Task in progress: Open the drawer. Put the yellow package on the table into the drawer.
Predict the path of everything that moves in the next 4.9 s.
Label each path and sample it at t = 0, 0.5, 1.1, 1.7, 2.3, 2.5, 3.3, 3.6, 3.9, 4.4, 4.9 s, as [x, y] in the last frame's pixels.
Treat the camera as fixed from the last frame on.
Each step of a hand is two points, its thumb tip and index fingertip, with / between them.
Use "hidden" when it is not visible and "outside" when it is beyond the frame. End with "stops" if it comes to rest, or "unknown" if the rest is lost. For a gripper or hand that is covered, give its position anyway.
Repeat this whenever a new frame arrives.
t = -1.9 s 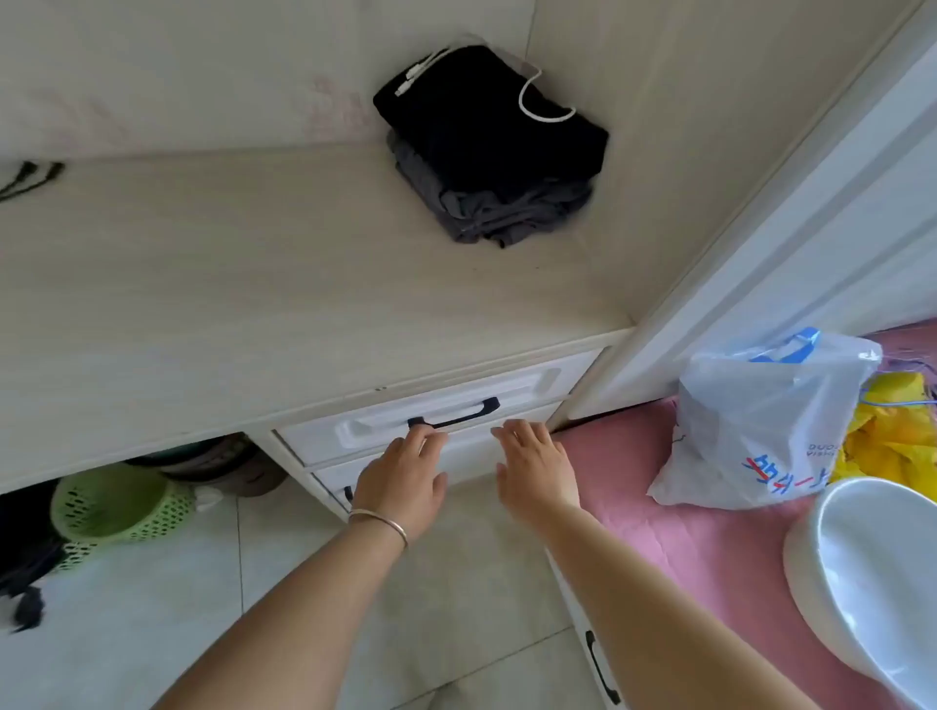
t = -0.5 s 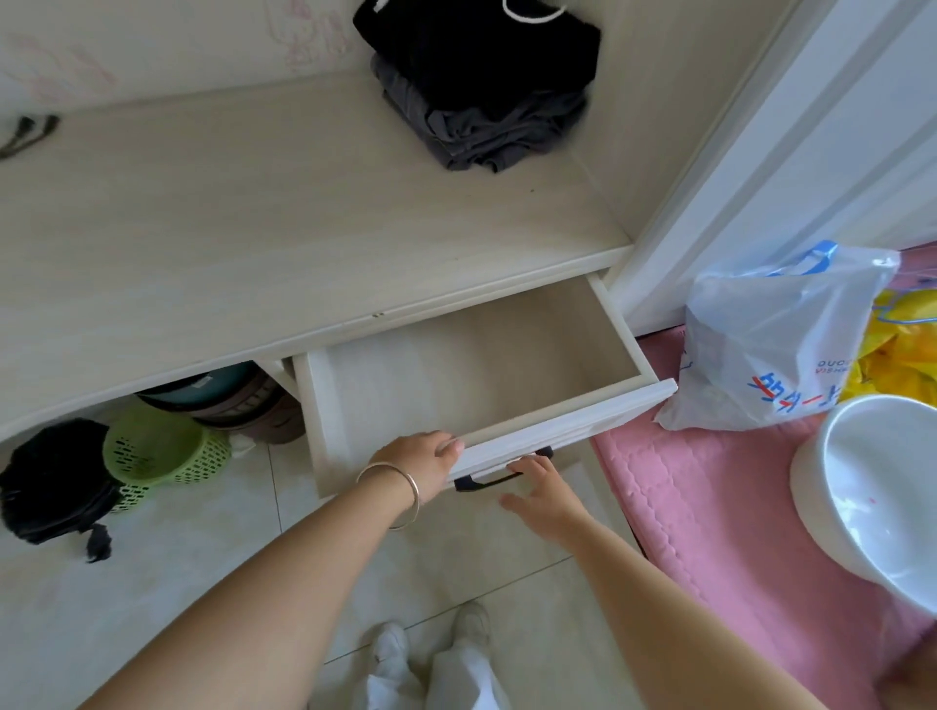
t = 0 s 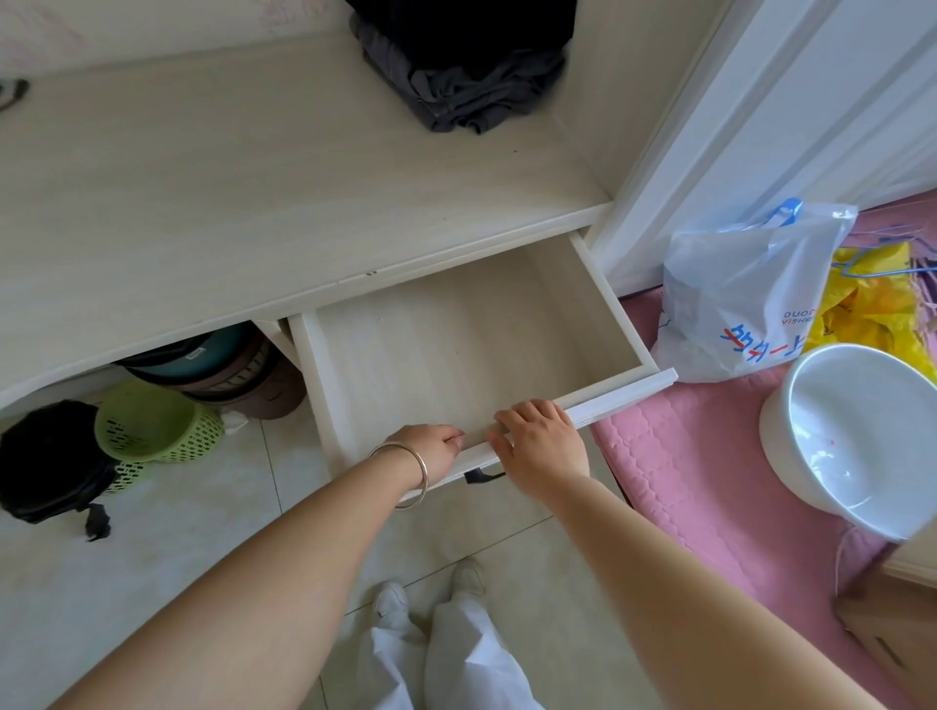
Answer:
white wooden drawer with black handle: [468, 363] [480, 383] stops
left hand: [459, 433]/[464, 434] [473, 476]/[480, 485] [460, 465]/[471, 465] [151, 438]/[130, 399] outside outside outside outside outside outside outside
right hand: [490, 422]/[494, 410] [508, 451]/[521, 459] [513, 459]/[513, 457] [192, 398]/[193, 336] outside outside outside outside outside outside outside

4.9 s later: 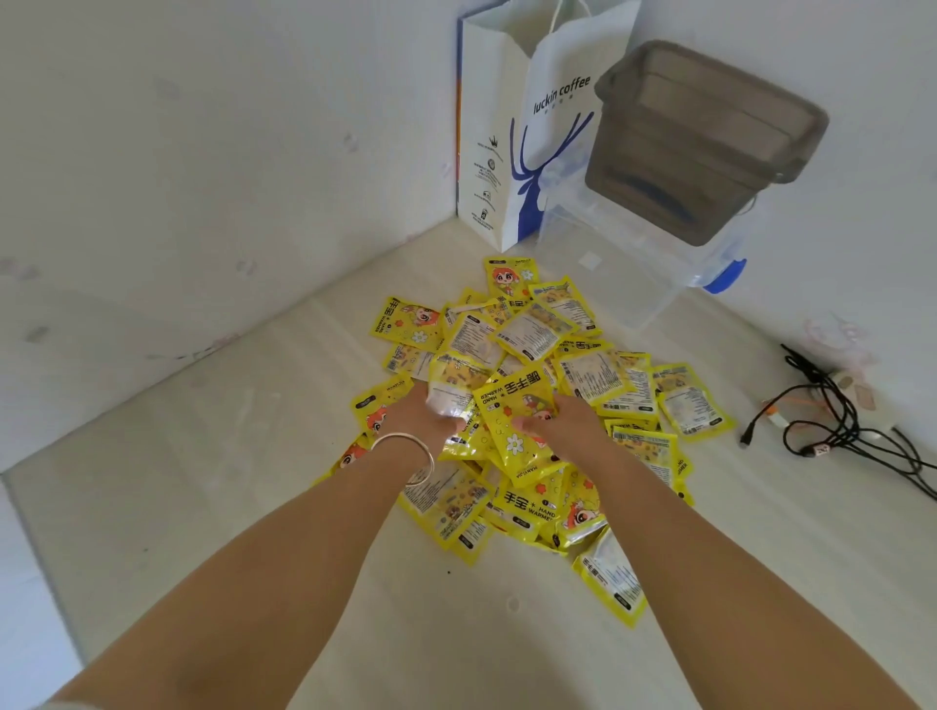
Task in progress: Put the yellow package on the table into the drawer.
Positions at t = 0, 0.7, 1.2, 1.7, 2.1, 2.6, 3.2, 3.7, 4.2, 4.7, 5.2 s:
bunch of yellow packets: [455, 398] [643, 433] outside outside outside outside outside stops
bunch of yellow packets: [524, 420] [716, 499] outside outside outside outside outside stops
left hand: [460, 416]/[428, 391] [674, 470]/[647, 452] outside outside outside outside outside outside [500, 559]/[513, 545] [458, 480]/[391, 468] [471, 477]/[398, 435]
right hand: [512, 413]/[528, 415] [709, 488]/[692, 482] outside outside outside outside outside outside [636, 629]/[631, 593] [543, 473]/[633, 477] [545, 472]/[628, 443]

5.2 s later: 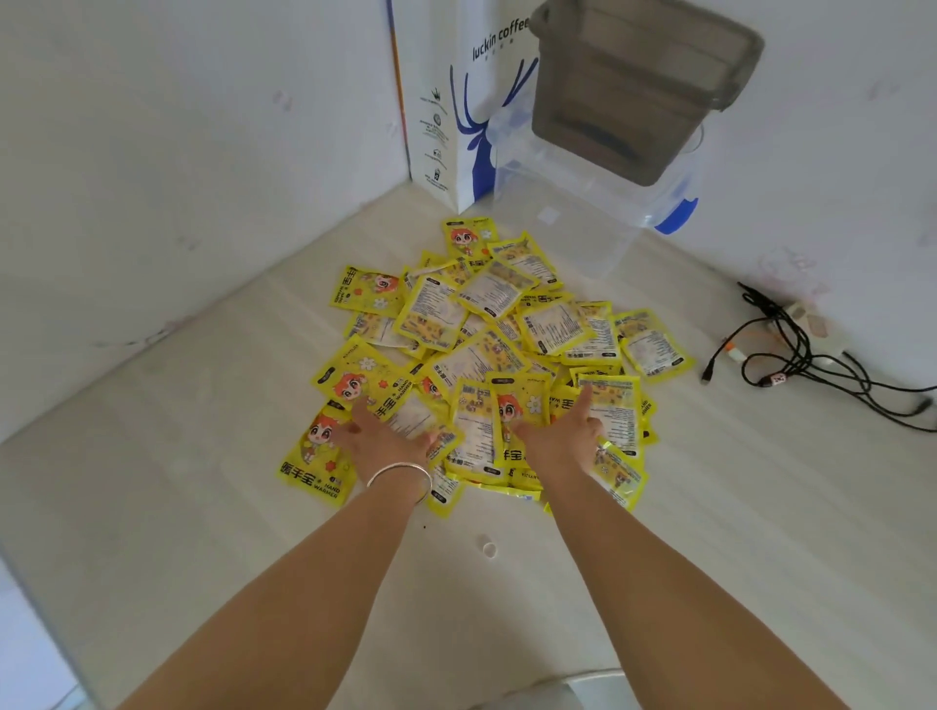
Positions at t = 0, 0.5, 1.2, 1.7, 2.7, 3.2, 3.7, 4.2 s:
bunch of yellow packets: [417, 422] [429, 417] [486, 430] [618, 466] outside outside outside outside
bunch of yellow packets: [520, 413] [559, 411] [551, 428] [715, 542] outside outside outside outside
left hand: [441, 435]/[365, 400] [436, 421]/[393, 427] [497, 434]/[486, 432] [628, 491]/[620, 466] outside outside outside outside
right hand: [512, 422]/[591, 387] [553, 411]/[613, 384] [527, 434]/[538, 416] [699, 533]/[717, 523] outside outside outside outside

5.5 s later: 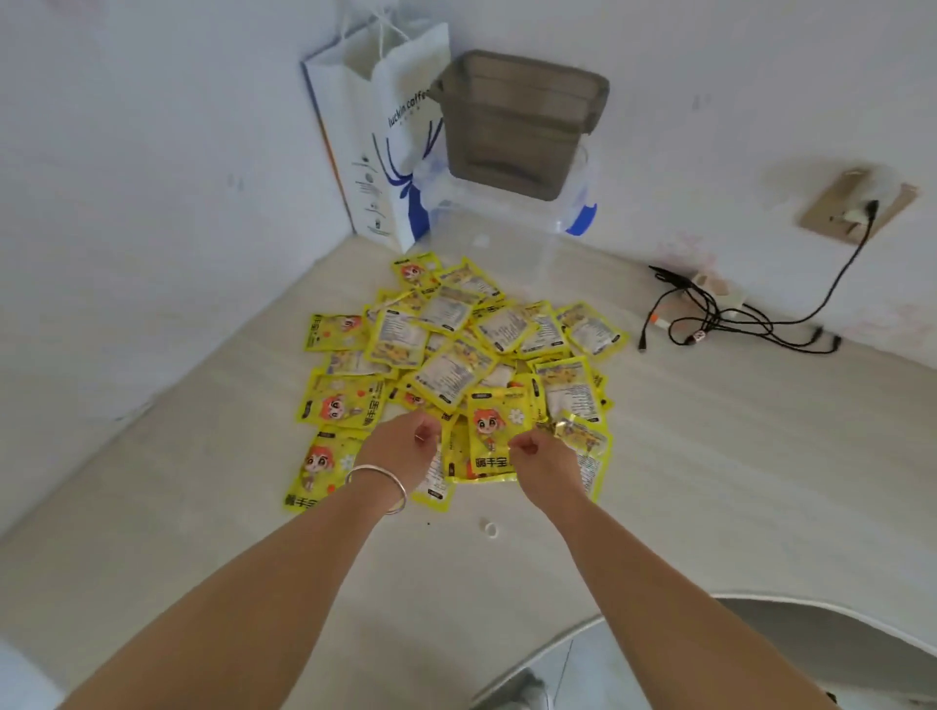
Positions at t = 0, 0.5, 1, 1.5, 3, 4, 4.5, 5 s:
bunch of yellow packets: [322, 471] [336, 464] [389, 445] [409, 449] [720, 546] outside outside outside
bunch of yellow packets: hidden hidden [473, 476] [480, 492] [779, 597] outside outside outside
bunch of yellow packets: [499, 429] [499, 429] [511, 425] [511, 406] stops
left hand: [429, 435]/[440, 432] [340, 465]/[303, 449] [392, 432]/[392, 439] [407, 431]/[399, 451] [739, 541]/[731, 548] outside outside outside
right hand: [519, 449]/[507, 441] [479, 436]/[527, 402] [494, 441]/[544, 407] [466, 484]/[477, 442] [791, 587]/[770, 576] outside outside outside

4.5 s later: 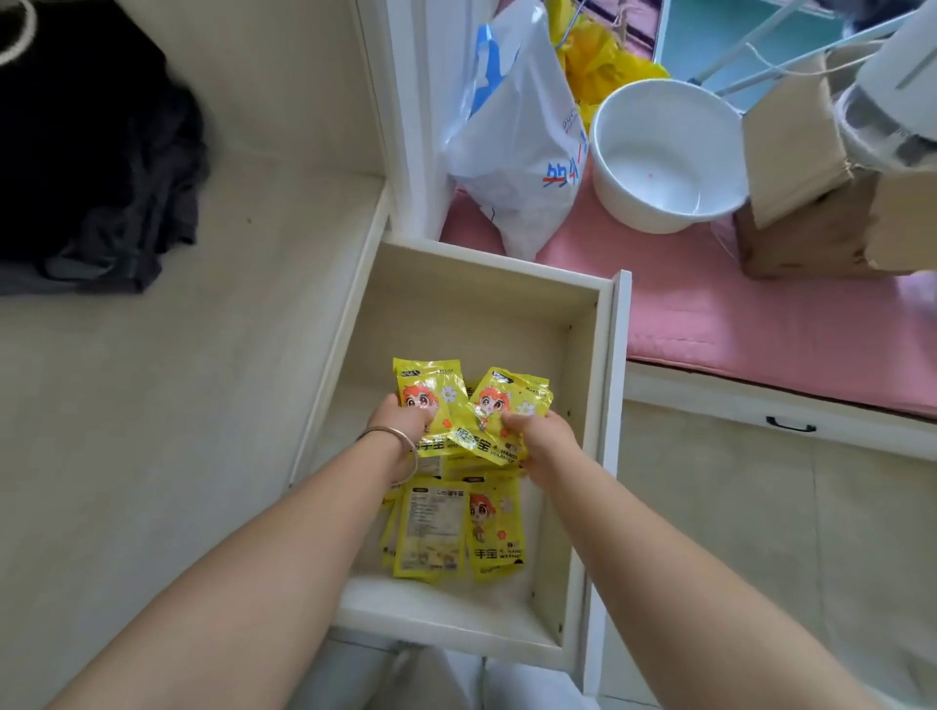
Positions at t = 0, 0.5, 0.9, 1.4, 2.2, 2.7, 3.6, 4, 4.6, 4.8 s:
bunch of yellow packets: [430, 403] [457, 374] [462, 359] stops
bunch of yellow packets: [501, 414] [508, 377] [507, 364] stops
left hand: [435, 409]/[424, 401] [454, 396]/[434, 370] [435, 387]/[431, 361] [277, 543]/[246, 503] outside unknown
right hand: [497, 418]/[505, 413] [502, 392]/[526, 383] [498, 394]/[501, 377] [371, 505]/[359, 479] outside outside outside outside unknown

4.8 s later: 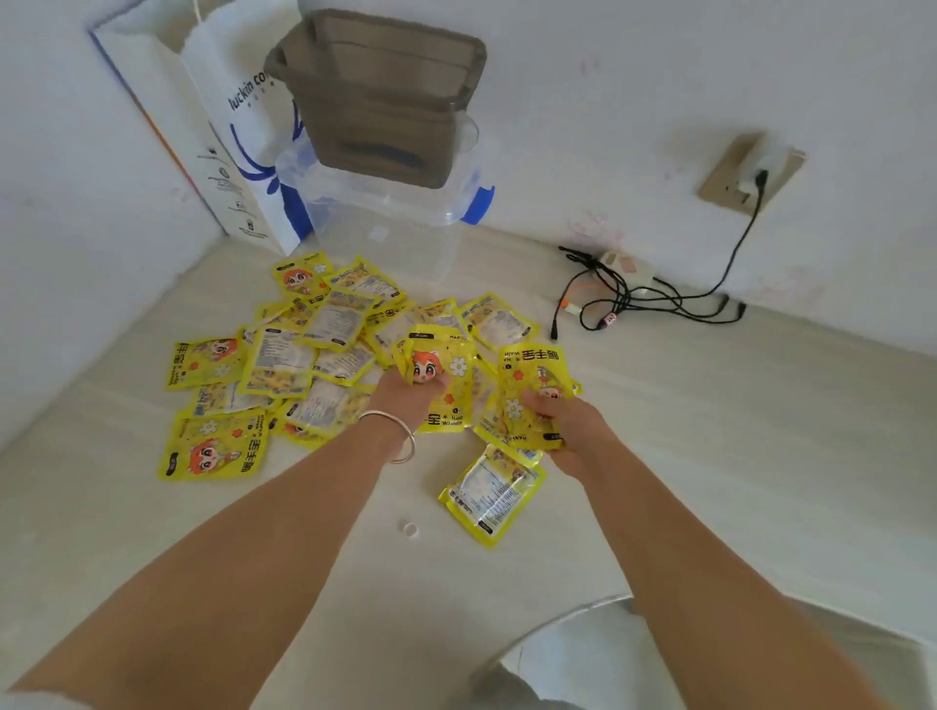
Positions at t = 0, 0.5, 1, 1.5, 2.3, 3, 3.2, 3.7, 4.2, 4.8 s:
bunch of yellow packets: [436, 375] [734, 523] outside outside outside outside outside hidden hidden hidden
bunch of yellow packets: [530, 398] [798, 599] outside outside outside outside outside hidden hidden hidden
left hand: [454, 367]/[433, 379] [762, 536]/[748, 530] outside outside outside [914, 638]/[925, 619] [732, 557]/[741, 539] [391, 489]/[402, 470] [352, 448]/[341, 405] [333, 431]/[327, 386]
right hand: [518, 397]/[516, 388] [776, 580]/[760, 564] outside outside outside outside [849, 616]/[818, 590] [513, 496]/[499, 489] [471, 405]/[484, 374] [456, 407]/[500, 371]

